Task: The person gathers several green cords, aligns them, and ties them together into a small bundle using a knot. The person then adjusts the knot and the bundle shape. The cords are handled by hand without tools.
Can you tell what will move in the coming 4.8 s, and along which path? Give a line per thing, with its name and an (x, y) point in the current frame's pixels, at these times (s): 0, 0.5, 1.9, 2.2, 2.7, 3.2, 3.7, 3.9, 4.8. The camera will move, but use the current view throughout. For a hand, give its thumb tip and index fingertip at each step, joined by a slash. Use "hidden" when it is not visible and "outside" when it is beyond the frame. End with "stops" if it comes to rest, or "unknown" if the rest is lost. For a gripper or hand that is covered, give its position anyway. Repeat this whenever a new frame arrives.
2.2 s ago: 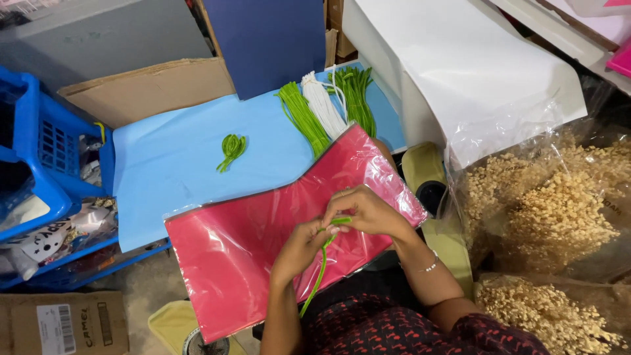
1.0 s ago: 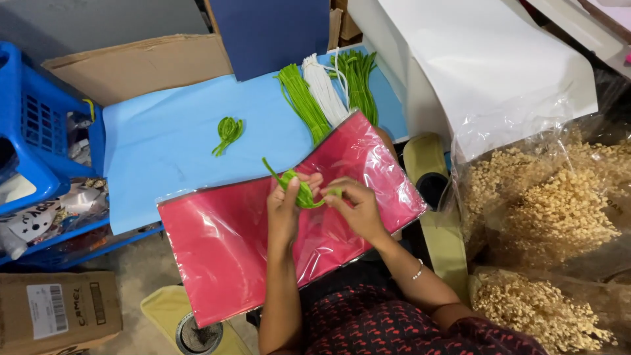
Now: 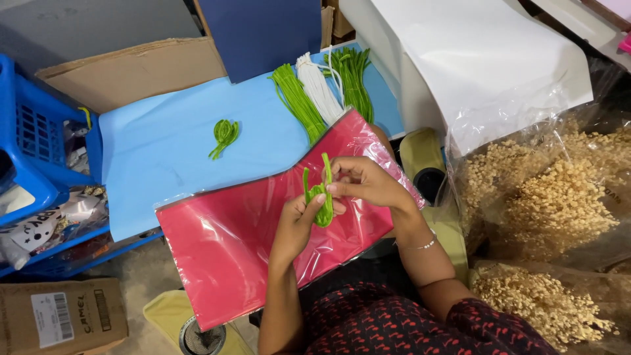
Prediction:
looped green cord bundle: (320, 199) (322, 200) (328, 208) (323, 201) (321, 197) (319, 192) (317, 191) (319, 190) (328, 162)
left hand: (329, 189)/(338, 208) (333, 195)/(339, 216) (340, 202)/(341, 221) (339, 192)/(338, 214) (336, 190)/(337, 208) (331, 191)/(329, 207) (338, 186)/(330, 207) (336, 188)/(318, 208) (309, 182)/(311, 175)
right hand: (329, 189)/(333, 186) (326, 195)/(324, 188) (332, 208)/(330, 193) (327, 196)/(327, 190) (328, 192)/(325, 181) (321, 195)/(320, 181) (317, 192)/(319, 182) (315, 185)/(318, 178) (332, 150)/(331, 146)

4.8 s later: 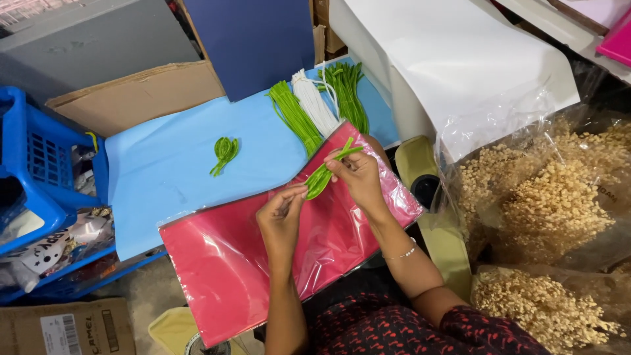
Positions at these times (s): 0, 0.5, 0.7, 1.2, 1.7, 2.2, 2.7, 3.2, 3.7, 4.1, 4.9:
looped green cord bundle: (322, 175) (317, 196) (316, 194) (312, 191) (310, 190) (321, 197) (326, 198) (323, 202) (325, 204) (321, 188) (309, 185)
left hand: (305, 195)/(306, 188) (324, 218)/(337, 210) (331, 215)/(339, 199) (342, 217)/(340, 191) (336, 213)/(335, 192) (344, 225)/(347, 201) (340, 232)/(345, 209) (342, 231)/(348, 207) (337, 233)/(346, 218) (316, 214)/(315, 196) (309, 191)/(302, 181)
right hand: (327, 163)/(325, 158) (311, 195)/(311, 189) (309, 193)/(311, 189) (321, 184)/(318, 173) (319, 184)/(318, 170) (319, 199)/(312, 193) (315, 192)/(321, 194) (335, 202)/(322, 182) (325, 206)/(317, 198) (320, 185)/(315, 177) (309, 181)/(305, 173)

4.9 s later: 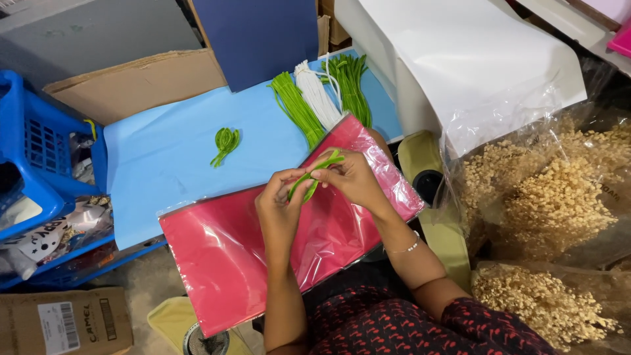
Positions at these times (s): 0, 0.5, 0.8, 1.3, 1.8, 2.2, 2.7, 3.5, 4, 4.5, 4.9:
looped green cord bundle: (311, 177) (315, 172) (311, 174) (314, 178) (309, 176) (311, 172) (312, 174) (318, 166) stops
left hand: (310, 183)/(304, 174) (312, 174)/(309, 170) (307, 177)/(299, 173) (312, 181)/(305, 177) (298, 176)/(295, 171) (309, 180)/(303, 171) (305, 176)/(305, 174) (316, 172)/(312, 165) (316, 168)/(313, 162) (314, 163)/(317, 162) (323, 172)/(322, 160)
right hand: (311, 174)/(307, 165) (315, 170)/(319, 156) (316, 168)/(320, 159) (311, 177)/(312, 166) (312, 174)/(309, 168) (310, 171)/(310, 158) (311, 171)/(310, 162) (319, 167)/(318, 156) (318, 166)/(317, 158) (325, 163)/(324, 154) (324, 162)/(324, 153)

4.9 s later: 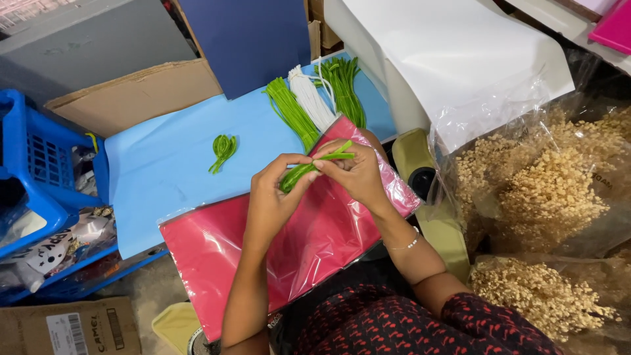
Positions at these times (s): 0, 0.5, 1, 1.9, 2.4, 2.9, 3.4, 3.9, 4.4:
looped green cord bundle: (310, 168) (309, 168) (320, 185) (306, 188) (302, 188) (293, 147) (293, 142) (303, 145) (309, 156)
left hand: (314, 172)/(312, 161) (315, 176)/(308, 165) (318, 192)/(317, 184) (316, 196)/(317, 190) (314, 194)/(312, 188) (289, 146)/(292, 137) (288, 146)/(288, 136) (299, 149)/(299, 139) (303, 158)/(304, 150)
right hand: (315, 163)/(316, 154) (311, 163)/(312, 154) (327, 177)/(322, 170) (309, 180)/(311, 177) (305, 176)/(301, 176) (292, 151)/(285, 153) (291, 149)/(293, 151) (309, 134)/(312, 136) (310, 141)/(313, 147)

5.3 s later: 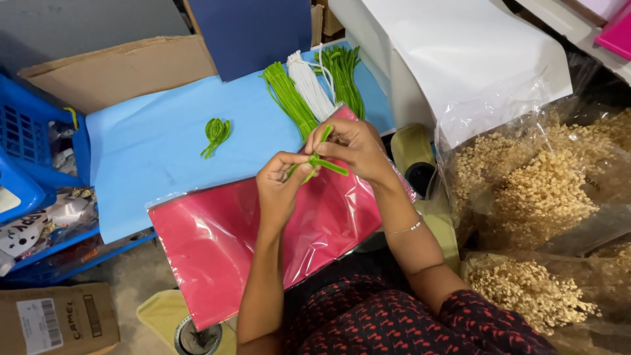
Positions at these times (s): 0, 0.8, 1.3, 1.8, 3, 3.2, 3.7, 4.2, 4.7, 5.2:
looped green cord bundle: (314, 161) (314, 163) (304, 161) (289, 140) (314, 140) (318, 140) (320, 145) (323, 162) (320, 157) (321, 156)
left hand: (309, 165)/(307, 159) (308, 165)/(310, 160) (307, 164)/(310, 161) (292, 135)/(297, 125) (313, 142)/(311, 134) (313, 140)/(315, 135) (314, 144)/(320, 140) (318, 157)/(321, 158) (310, 156)/(312, 153) (313, 157)/(317, 152)
right hand: (314, 146)/(314, 146) (312, 144)/(314, 146) (308, 156)/(316, 153) (297, 135)/(299, 136) (318, 141)/(319, 136) (317, 144)/(323, 135) (327, 135)/(326, 137) (324, 143)/(320, 146) (331, 140)/(322, 137) (320, 161)/(318, 152)

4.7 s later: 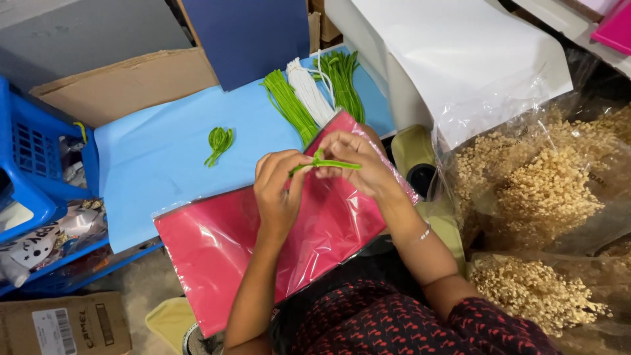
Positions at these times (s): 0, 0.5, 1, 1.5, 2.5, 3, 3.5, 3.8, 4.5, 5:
looped green cord bundle: (317, 163) (319, 162) (314, 155) (308, 159) (312, 193) (303, 160) (314, 177) (319, 167) (310, 155) (313, 164)
left hand: (307, 162)/(309, 159) (311, 163)/(314, 158) (307, 156)/(311, 152) (302, 160)/(305, 156) (313, 188)/(323, 185) (300, 165)/(299, 159) (306, 180)/(309, 178) (309, 171)/(309, 168) (305, 161)/(304, 153) (306, 165)/(306, 154)
right hand: (329, 145)/(320, 143) (319, 167)/(317, 158) (317, 160)/(320, 153) (312, 159)/(312, 155) (317, 182)/(314, 182) (307, 163)/(307, 153) (314, 174)/(314, 173) (320, 168)/(322, 163) (314, 153)/(313, 150) (319, 153)/(314, 156)

